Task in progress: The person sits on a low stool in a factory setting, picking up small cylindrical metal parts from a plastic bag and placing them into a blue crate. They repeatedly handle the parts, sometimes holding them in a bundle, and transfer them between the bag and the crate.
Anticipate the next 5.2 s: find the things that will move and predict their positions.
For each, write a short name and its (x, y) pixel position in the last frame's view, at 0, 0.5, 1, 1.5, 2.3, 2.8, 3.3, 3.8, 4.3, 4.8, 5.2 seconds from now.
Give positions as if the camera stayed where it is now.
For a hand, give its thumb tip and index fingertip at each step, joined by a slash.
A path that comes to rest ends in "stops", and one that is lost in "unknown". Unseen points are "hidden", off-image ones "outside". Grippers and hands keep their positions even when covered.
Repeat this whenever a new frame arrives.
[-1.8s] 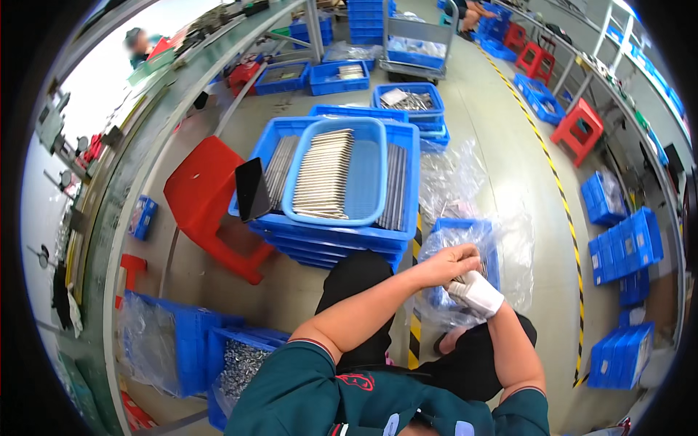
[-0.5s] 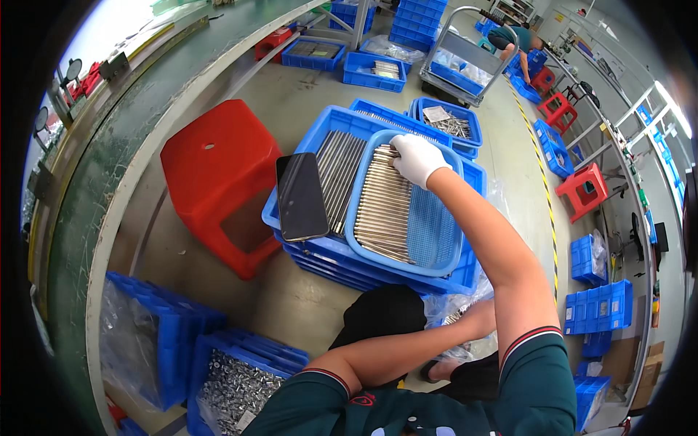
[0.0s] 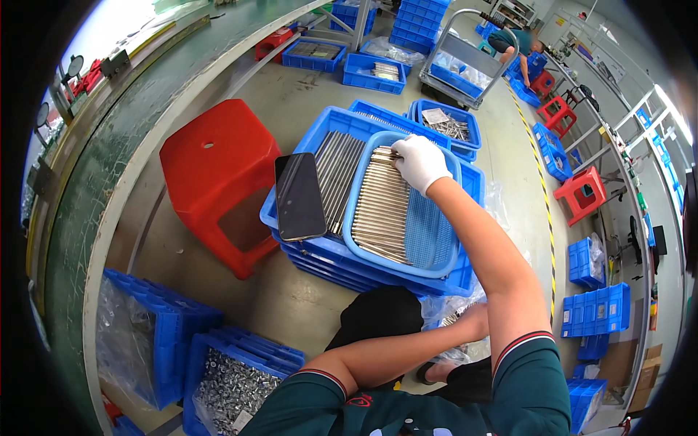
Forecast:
right hand: (399, 159)/(398, 153) (397, 159)/(394, 156) (399, 168)/(395, 167) (406, 158)/(402, 156) (403, 165)/(393, 162) (422, 153)/(418, 147) (420, 166)/(417, 158) (418, 165)/(419, 154) (421, 160)/(419, 154) (422, 159)/(420, 151) (409, 165)/(402, 160)

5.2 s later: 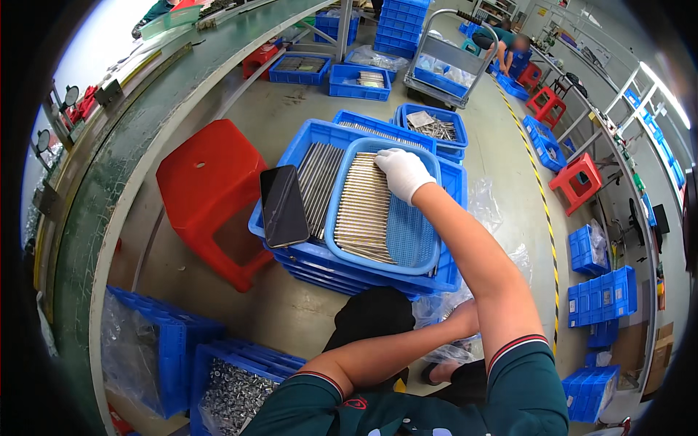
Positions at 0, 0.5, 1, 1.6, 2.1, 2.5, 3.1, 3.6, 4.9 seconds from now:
bundle of shiny metal rods: hidden hidden hidden hidden hidden hidden (451, 304) (453, 301) (506, 300)
left hand: (499, 318)/(497, 311) (494, 314)/(490, 309) (485, 301)/(483, 299) (480, 301)/(479, 300) (481, 302)/(479, 303) (482, 305)/(481, 305) (486, 308)/(484, 310) (485, 307)/(484, 308) (486, 274)/(488, 276)
right hand: (390, 168)/(382, 164) (415, 166)/(405, 155) (494, 279)/(492, 276) (448, 318)/(448, 317) (441, 316)/(439, 318) (445, 318)/(444, 320) (451, 303)/(448, 303) (453, 303)/(453, 302) (503, 310)/(500, 313)

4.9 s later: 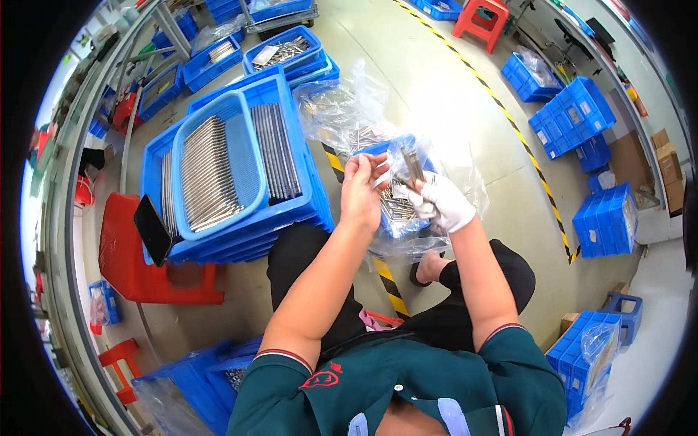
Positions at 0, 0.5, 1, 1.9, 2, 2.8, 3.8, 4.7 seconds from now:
bundle of shiny metal rods: (413, 171) (395, 224) (401, 239) (392, 196) (390, 195) (390, 213) (405, 173) (403, 174)
left hand: (363, 157)/(370, 157) (413, 191)/(414, 199) (418, 211)/(412, 222) (378, 168)/(395, 165) (377, 169)/(393, 168) (381, 165)/(372, 169) (359, 165)/(371, 170) (369, 170)/(374, 169)
right hand: (416, 184)/(416, 189) (386, 230)/(390, 237) (389, 231)/(384, 238) (412, 145)/(402, 152) (413, 144)/(400, 152) (383, 200)/(381, 213) (407, 182)/(410, 192) (407, 184)/(407, 183)

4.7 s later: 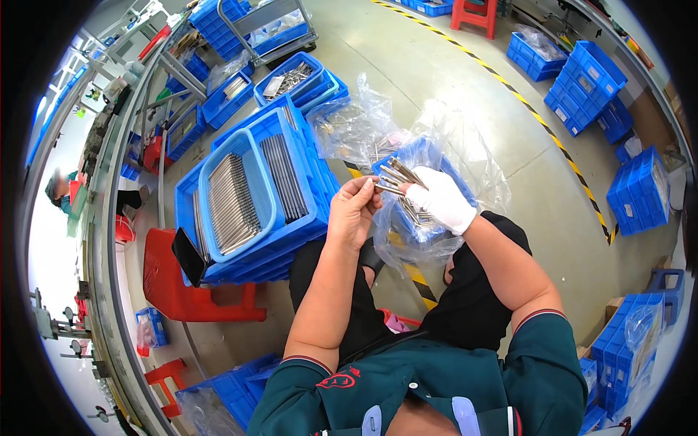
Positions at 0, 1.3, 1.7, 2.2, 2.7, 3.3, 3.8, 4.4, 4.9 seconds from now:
bundle of shiny metal rods: (401, 180) (405, 183) (402, 191) (400, 196) (402, 196) (400, 201) (402, 195) (395, 208) (395, 207)
left hand: (369, 182)/(375, 180) (383, 191)/(386, 196) (376, 186)/(381, 191) (382, 195)/(382, 198) (368, 186)/(375, 191) (375, 196)/(380, 194) (357, 183)/(363, 185) (381, 199)/(381, 198) (381, 198)/(382, 196)
right hand: (405, 189)/(408, 187) (406, 188)/(411, 189) (408, 196)/(414, 198) (406, 201)/(415, 202) (406, 201)/(414, 203) (404, 204)/(411, 210) (406, 198)/(408, 209) (398, 209)/(409, 214) (399, 209)/(407, 216)

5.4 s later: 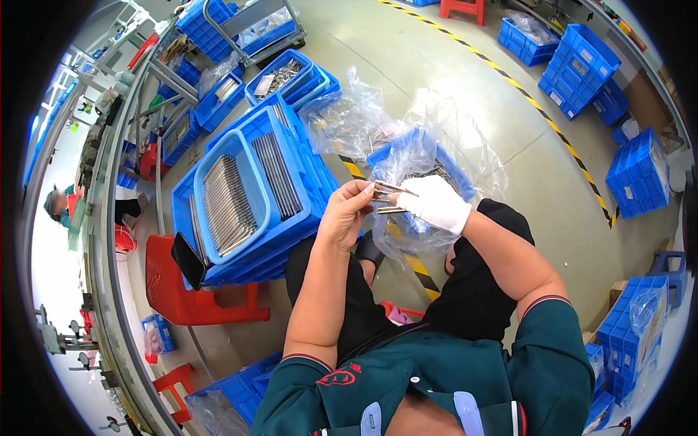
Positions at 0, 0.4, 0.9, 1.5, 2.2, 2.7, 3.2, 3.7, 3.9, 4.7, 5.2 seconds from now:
bundle of shiny metal rods: (389, 196) (389, 199) (390, 196) (389, 206) (393, 202) (402, 214) (399, 177) (393, 195) (389, 191) (384, 212) (383, 189)
left hand: (369, 186)/(375, 187) (372, 189)/(378, 185) (377, 185)/(380, 187) (372, 188)/(373, 188) (349, 176)/(354, 180) (404, 196)/(408, 202) (373, 176)/(389, 168) (375, 177)/(389, 179) (361, 163)/(364, 170) (378, 171)/(371, 174) (347, 163)/(353, 168)
right hand: (393, 199)/(404, 204) (394, 201)/(404, 205) (393, 195)/(403, 205) (391, 208)/(406, 212) (395, 202)/(403, 208) (381, 238)/(377, 233) (389, 165)/(389, 170) (389, 164)/(385, 173) (391, 170)/(386, 181) (380, 211)/(381, 222) (393, 191)/(396, 202)

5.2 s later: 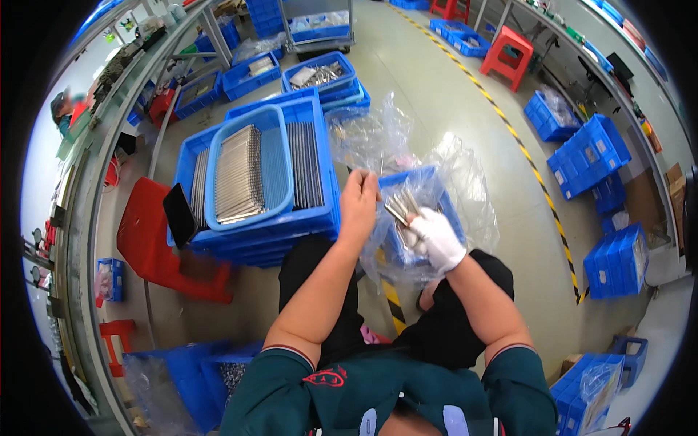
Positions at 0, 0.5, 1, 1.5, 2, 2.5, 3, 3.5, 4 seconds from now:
bundle of shiny metal rods: (401, 211) (414, 201) (415, 206) (412, 206) (414, 204) (406, 208) (405, 214) (405, 217) (413, 212)
left hand: (377, 177)/(378, 183) (384, 190)/(392, 197) (391, 207)/(394, 205) (387, 199)/(394, 203) (393, 202)/(396, 207) (388, 196)/(387, 205) (391, 203)/(387, 210) (387, 202)/(385, 208) (378, 193)/(379, 198)
right hand: (410, 216)/(409, 227) (419, 210)/(419, 218) (419, 213)/(422, 220) (416, 211)/(419, 214) (417, 207)/(419, 210) (412, 216)/(415, 215) (409, 218)/(413, 221) (409, 224)/(411, 230) (415, 217)/(413, 228)

